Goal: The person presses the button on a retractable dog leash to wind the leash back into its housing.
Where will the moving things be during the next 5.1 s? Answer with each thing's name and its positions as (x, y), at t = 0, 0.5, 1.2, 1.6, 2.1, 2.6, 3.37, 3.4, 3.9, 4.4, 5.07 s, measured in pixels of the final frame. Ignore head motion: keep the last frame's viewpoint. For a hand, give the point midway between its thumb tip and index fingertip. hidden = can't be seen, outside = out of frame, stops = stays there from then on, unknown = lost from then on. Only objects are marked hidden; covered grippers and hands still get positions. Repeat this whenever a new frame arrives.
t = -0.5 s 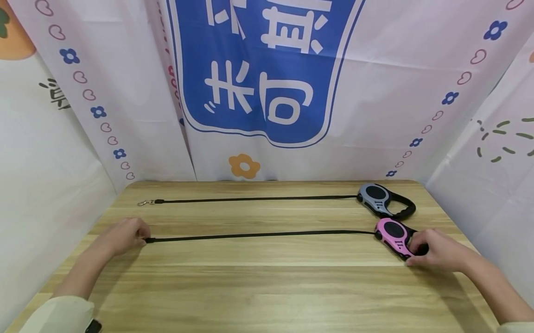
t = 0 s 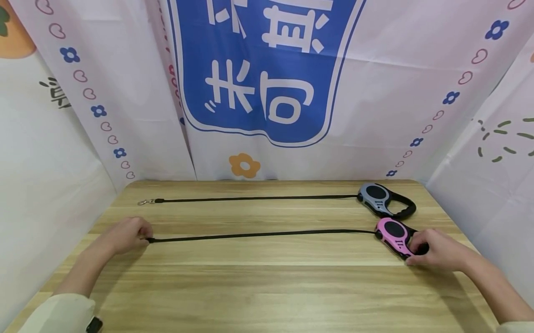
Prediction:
pink retractable dog leash: (396, 236) (396, 236) (397, 235) (401, 232) (402, 233) (404, 231) (404, 230) (404, 230) (404, 228) (406, 234) (410, 230)
left hand: (142, 241) (138, 245) (138, 237) (138, 231) (135, 229) (136, 227) (136, 227) (136, 227) (135, 224) stops
right hand: (400, 261) (400, 261) (403, 258) (405, 250) (407, 242) (402, 231) (406, 228) (406, 228) (406, 224) (408, 221) (414, 211)

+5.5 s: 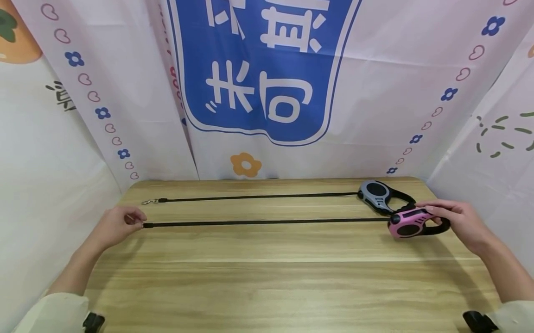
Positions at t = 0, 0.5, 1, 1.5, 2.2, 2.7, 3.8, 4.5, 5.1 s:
pink retractable dog leash: (409, 223) (406, 222) (405, 221) (404, 222) (403, 220) (404, 220) (397, 218) (392, 218) (387, 220)
right hand: (412, 206) (410, 206) (411, 207) (407, 207) (406, 206) (410, 210) (402, 206) (398, 205) (393, 206)

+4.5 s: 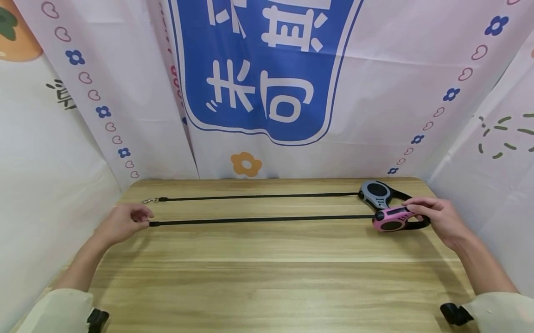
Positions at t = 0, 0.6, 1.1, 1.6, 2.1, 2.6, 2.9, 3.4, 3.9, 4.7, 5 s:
pink retractable dog leash: (393, 219) (388, 221) (386, 222) (384, 222) (381, 222) (380, 222) (380, 222) (375, 223) (373, 223) stops
left hand: (146, 222) (148, 221) (149, 221) (150, 222) (148, 222) (150, 221) (151, 221) (154, 223) (155, 224) (157, 224) (161, 223)
right hand: (399, 206) (394, 207) (390, 209) (387, 209) (385, 209) (384, 209) (383, 210) (379, 210) (376, 210) stops

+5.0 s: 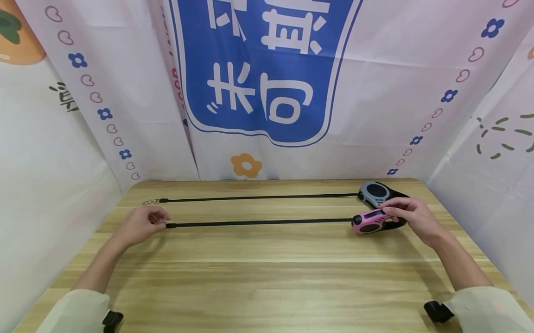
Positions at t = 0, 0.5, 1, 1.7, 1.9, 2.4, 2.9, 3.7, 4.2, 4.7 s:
pink retractable dog leash: (370, 221) (367, 221) (365, 220) (363, 220) (362, 220) (361, 219) (359, 220) stops
left hand: (162, 224) (168, 222) (170, 222) (173, 224) (174, 224) (177, 223) (180, 221) (183, 221) (187, 221) (188, 220)
right hand: (373, 209) (370, 208) (368, 208) (366, 208) (365, 208) (363, 207) (362, 207) stops

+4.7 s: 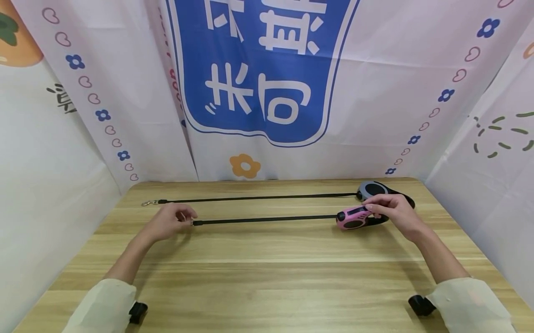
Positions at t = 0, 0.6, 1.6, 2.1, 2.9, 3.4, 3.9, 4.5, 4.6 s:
pink retractable dog leash: (354, 218) (352, 218) (348, 218) (346, 218) (344, 217) (343, 217) (340, 217) stops
left hand: (187, 221) (190, 220) (195, 220) (198, 220) (202, 220) (202, 221) (203, 221) (207, 221) (207, 221)
right hand: (357, 205) (354, 206) (351, 205) (349, 205) (345, 205) (344, 205) (342, 204) stops

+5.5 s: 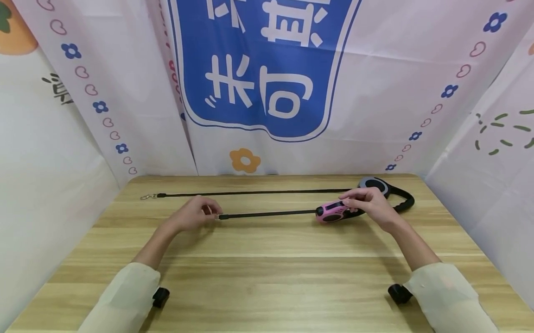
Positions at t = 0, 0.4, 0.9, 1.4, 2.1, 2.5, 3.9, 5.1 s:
pink retractable dog leash: (333, 212) (331, 211) (330, 210) (328, 210) (326, 212) (325, 211) (319, 211) (313, 211)
left hand: (212, 216) (215, 215) (218, 214) (220, 213) (223, 214) (225, 213) (234, 212) (240, 213)
right hand: (336, 199) (333, 198) (333, 198) (331, 198) (329, 199) (329, 199) (322, 199) (315, 200)

